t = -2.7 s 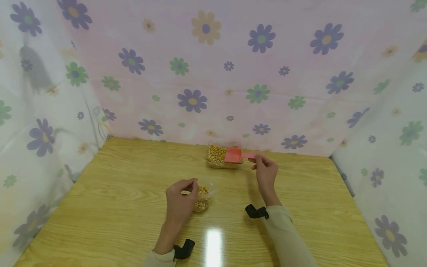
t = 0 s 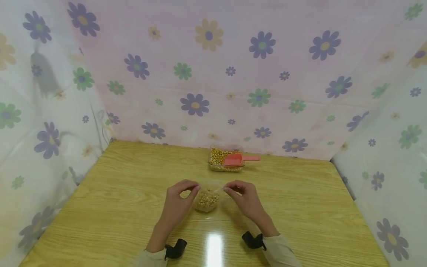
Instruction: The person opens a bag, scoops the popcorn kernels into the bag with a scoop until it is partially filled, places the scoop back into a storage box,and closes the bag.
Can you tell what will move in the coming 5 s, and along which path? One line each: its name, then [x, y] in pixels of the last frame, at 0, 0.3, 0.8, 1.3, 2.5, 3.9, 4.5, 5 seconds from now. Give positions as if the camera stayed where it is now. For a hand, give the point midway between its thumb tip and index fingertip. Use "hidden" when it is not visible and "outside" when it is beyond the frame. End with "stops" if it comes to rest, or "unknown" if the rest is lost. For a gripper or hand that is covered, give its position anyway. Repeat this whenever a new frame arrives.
clear zip bag of kernels: [207, 199] [215, 193] [220, 187] [221, 187] [222, 187] [225, 189] stops
left hand: [197, 188] [201, 180] [207, 175] [209, 174] [209, 174] [216, 178] [219, 180] [220, 180]
right hand: [220, 189] [226, 180] [231, 174] [232, 176] stops

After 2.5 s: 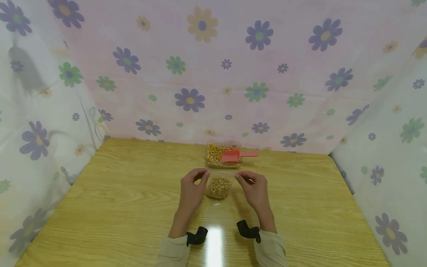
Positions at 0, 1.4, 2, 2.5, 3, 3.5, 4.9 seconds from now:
left hand: [206, 172] [213, 176] [216, 178] [217, 178] [218, 178] [218, 178] [221, 180]
right hand: [231, 175] [231, 176] [229, 177] [228, 177] [228, 177] [226, 179] [221, 180]

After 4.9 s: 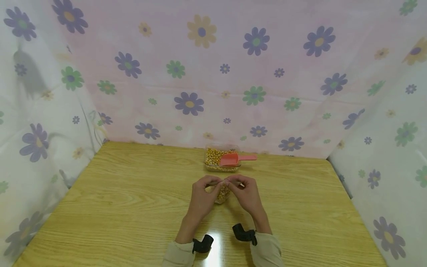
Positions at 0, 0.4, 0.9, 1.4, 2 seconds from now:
left hand: [220, 182] [219, 182] [217, 181] [214, 180] [208, 177]
right hand: [220, 182] [220, 182] [221, 182] [225, 181] [229, 179]

